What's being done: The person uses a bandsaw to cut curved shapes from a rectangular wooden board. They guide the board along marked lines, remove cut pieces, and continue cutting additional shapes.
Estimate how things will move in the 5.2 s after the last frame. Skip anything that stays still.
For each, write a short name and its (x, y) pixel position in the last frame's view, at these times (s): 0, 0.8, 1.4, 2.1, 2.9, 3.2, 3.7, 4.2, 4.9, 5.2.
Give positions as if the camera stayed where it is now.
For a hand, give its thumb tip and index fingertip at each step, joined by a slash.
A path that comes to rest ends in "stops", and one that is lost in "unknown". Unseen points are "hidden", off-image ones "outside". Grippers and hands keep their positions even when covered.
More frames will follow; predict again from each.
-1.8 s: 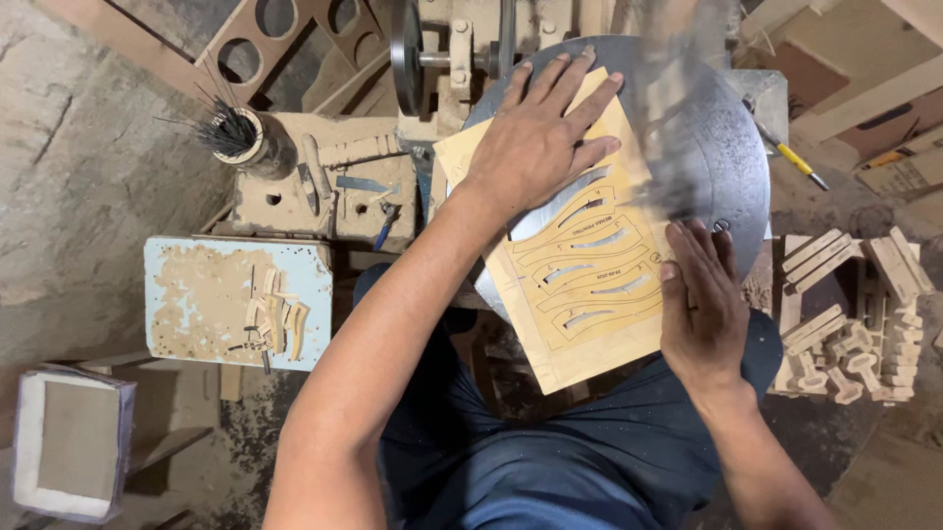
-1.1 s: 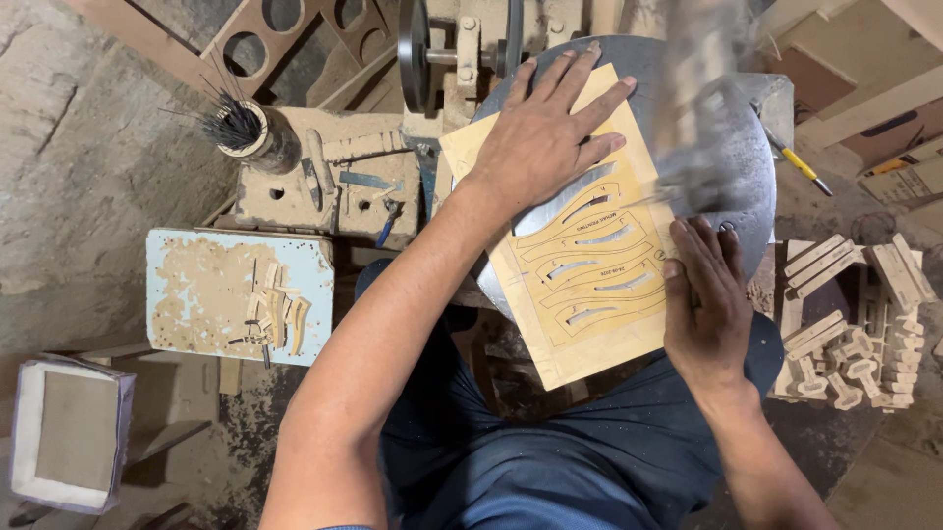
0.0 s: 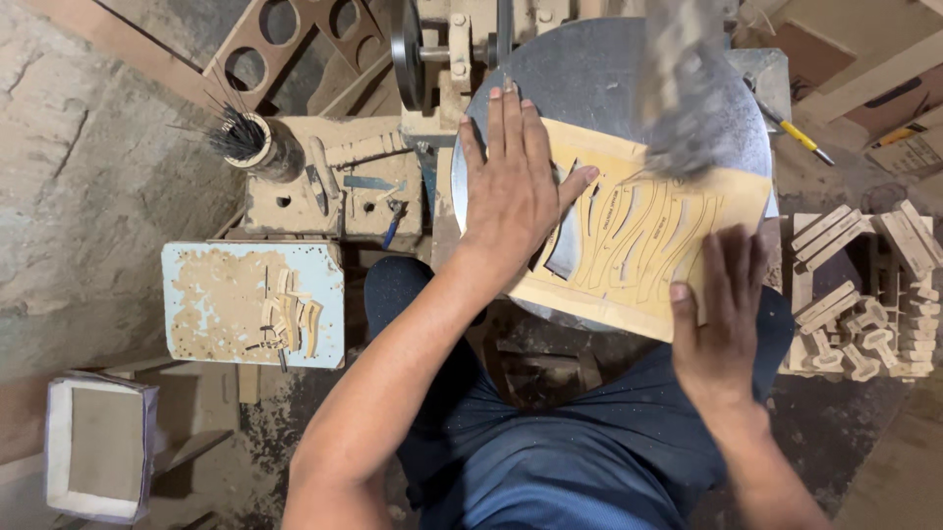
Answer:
wooden board with yellow curved template: (625, 234) (629, 219) (633, 214) (625, 215) (624, 199) (626, 200) (631, 194) (630, 189) stops
left hand: (594, 169)/(524, 105) (587, 225)/(542, 167) (583, 211)/(547, 153) (577, 197)/(553, 134) (580, 170)/(566, 106) (582, 163)/(574, 102) (589, 154)/(582, 93) (590, 149)/(586, 86) (595, 139)/(584, 75) (569, 193)/(552, 129)
right hand: (683, 284)/(714, 235) (739, 204)/(737, 168) (745, 203)/(740, 171) (741, 211)/(739, 178) (736, 210)/(741, 179) (731, 218)/(741, 187) (729, 221)/(738, 189) (727, 221)/(732, 189) (727, 219)/(732, 186) (722, 221)/(721, 185)

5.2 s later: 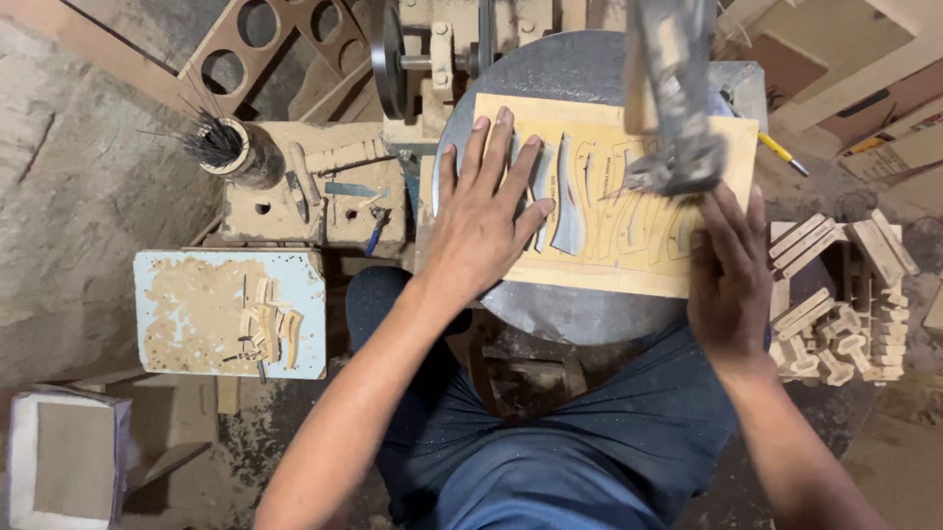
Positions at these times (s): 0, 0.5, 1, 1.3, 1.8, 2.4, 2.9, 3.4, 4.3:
wooden board with yellow curved template: (604, 199) (606, 194) (605, 191) (604, 189) (605, 182) (599, 179) (602, 167) (599, 162) (587, 153)
left hand: (550, 206)/(532, 143) (545, 190)/(537, 131) (545, 187)/(533, 127) (544, 186)/(532, 125) (540, 182)/(526, 124) (537, 186)/(514, 128) (537, 183)/(508, 128) (533, 180)/(502, 125) (589, 241)/(578, 167)
right hand: (699, 234)/(697, 199) (701, 228)/(704, 197) (704, 222)/(705, 192) (708, 225)/(707, 187) (702, 214)/(704, 199) (706, 198)/(703, 162) (726, 185)/(707, 138) (699, 177)/(723, 128) (711, 142)/(700, 108)

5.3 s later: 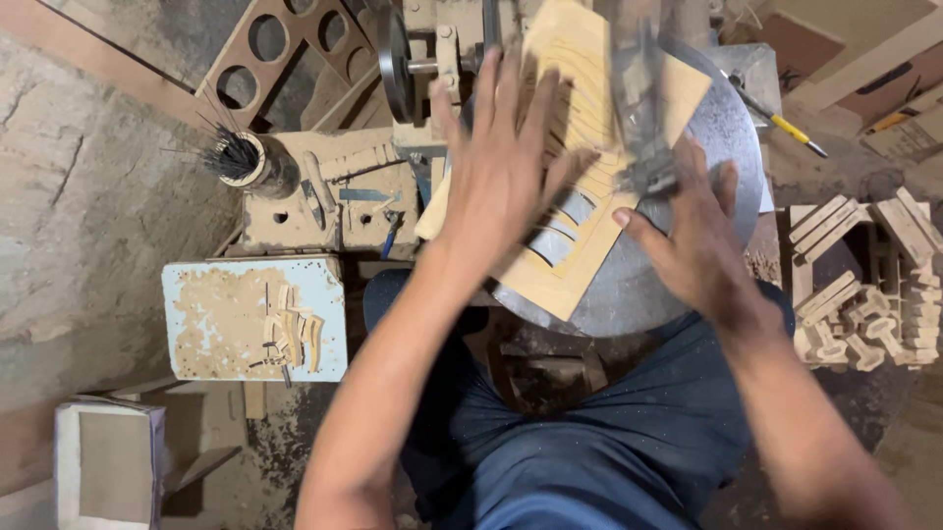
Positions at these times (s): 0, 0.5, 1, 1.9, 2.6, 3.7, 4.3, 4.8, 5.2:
wooden board with yellow curved template: (567, 159) (559, 221) (555, 227) (556, 232) (579, 245) (572, 236) (570, 229) (576, 225) (575, 220)
left hand: (590, 155)/(543, 73) (554, 149)/(516, 88) (560, 155)/(519, 84) (558, 160)/(523, 96) (576, 349)/(551, 242) (571, 341)/(558, 245) (560, 337)/(556, 236) (557, 335)/(561, 233) (547, 327)/(560, 226)
right hand: (615, 211)/(656, 140) (643, 205)/(629, 171) (656, 239)/(655, 210) (650, 236)/(654, 204) (669, 187)/(641, 165) (669, 161)/(633, 181) (648, 146)/(632, 139) (653, 162)/(644, 166) (665, 155)/(660, 144)

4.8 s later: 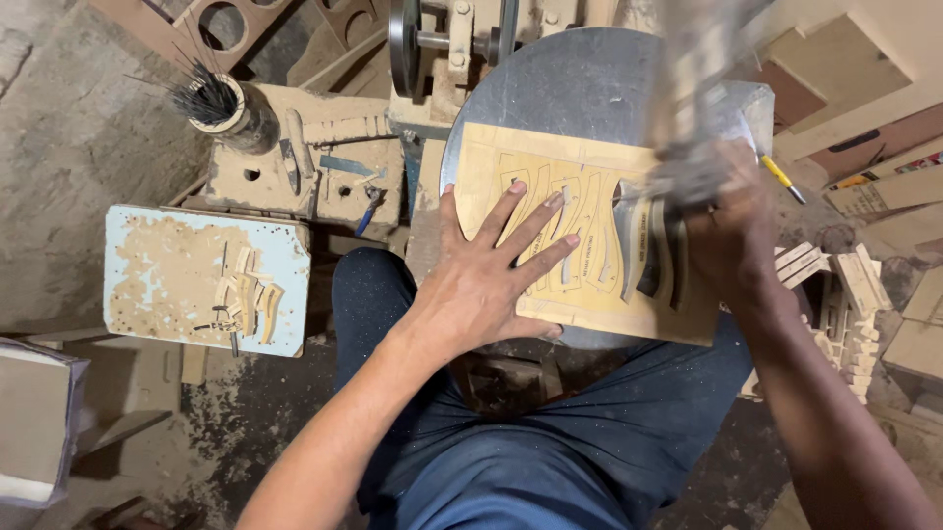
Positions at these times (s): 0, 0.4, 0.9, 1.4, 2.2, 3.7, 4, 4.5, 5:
wooden board with yellow curved template: (586, 234) (586, 229) (591, 223) (593, 216) (600, 207) (606, 197) (605, 194) (603, 191) (596, 184)
left hand: (551, 344)/(573, 240) (542, 334)/(573, 233) (536, 329)/(576, 228) (524, 325)/(580, 220) (529, 310)/(582, 209) (525, 296)/(585, 197) (526, 294)/(581, 194) (531, 295)/(579, 189) (541, 292)/(574, 188)
right hand: (673, 182)/(664, 184) (687, 177)/(683, 165) (681, 182)/(665, 198) (694, 172)/(679, 166) (705, 181)/(692, 164) (650, 260)/(674, 215) (652, 257)/(672, 215) (650, 248)/(667, 213) (661, 240)/(658, 216)

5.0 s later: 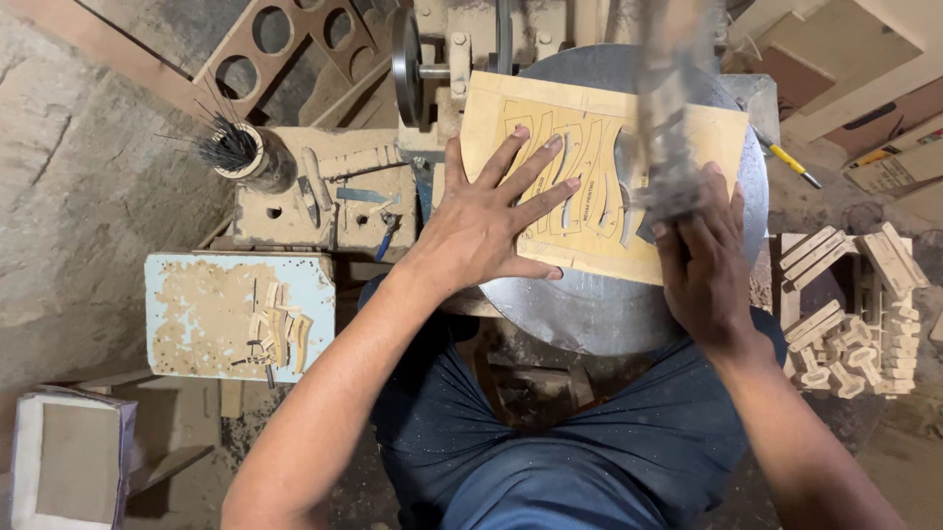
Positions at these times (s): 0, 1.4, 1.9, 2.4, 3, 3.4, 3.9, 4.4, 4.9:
wooden board with yellow curved template: (595, 181) (574, 175) (569, 172) (557, 167) (567, 195) (558, 220) (574, 254) (570, 243) (562, 239)
left hand: (552, 290)/(574, 187) (582, 285)/(558, 188) (600, 278)/(550, 190) (601, 272)/(548, 188) (499, 188)/(456, 141) (493, 246)/(445, 208) (539, 314)/(549, 294) (530, 301)/(513, 276) (600, 286)/(584, 207)
right hand: (665, 229)/(660, 207) (691, 180)/(691, 139) (721, 142)/(693, 126) (652, 204)/(666, 169) (621, 244)/(655, 181) (632, 236)/(651, 208) (634, 218)/(635, 172) (635, 210)/(636, 169) (641, 206)/(635, 192)

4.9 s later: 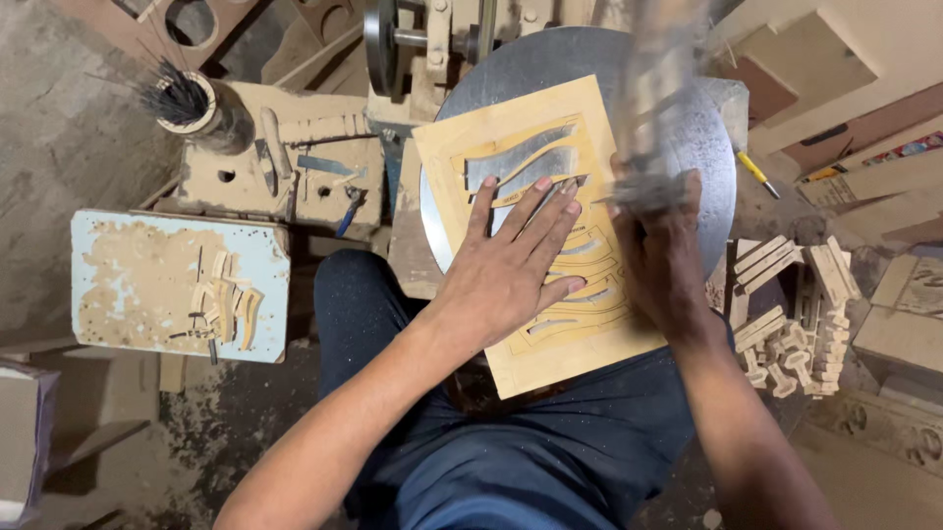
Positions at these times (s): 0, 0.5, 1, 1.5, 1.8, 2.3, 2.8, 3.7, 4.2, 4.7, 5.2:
wooden board with yellow curved template: (542, 237) (545, 236) (546, 235) (551, 237) (550, 235) (557, 241) (582, 248) (549, 234) (592, 214) (579, 221) (595, 237)
curved wooden cut-out piece: hidden hidden hidden hidden hidden hidden hidden (201, 321) (218, 329) (248, 344) (248, 344)
saw upper arm with metal blade clamp: (654, 106) (654, 106) (654, 106) (654, 106) (654, 106) (654, 106) (654, 106) (654, 106) (654, 106) (704, 89) (841, 94)
left hand: (578, 288)/(568, 206) (581, 284)/(571, 206) (587, 287)/(573, 203) (588, 291)/(573, 204) (585, 276)/(568, 195) (598, 259)/(576, 200) (467, 222)/(449, 174) (252, 290)/(199, 306) (619, 215)/(616, 198) (619, 212)/(612, 203) (517, 276)/(473, 228)
right hand: (623, 210)/(618, 194) (623, 208)/(615, 199) (629, 210)/(625, 183) (710, 185)/(714, 160) (673, 224)/(689, 182) (572, 361)/(507, 349) (611, 371)/(546, 374) (535, 323)/(538, 277) (607, 345)/(671, 272) (649, 171)/(724, 78) (902, 232)/(874, 80)

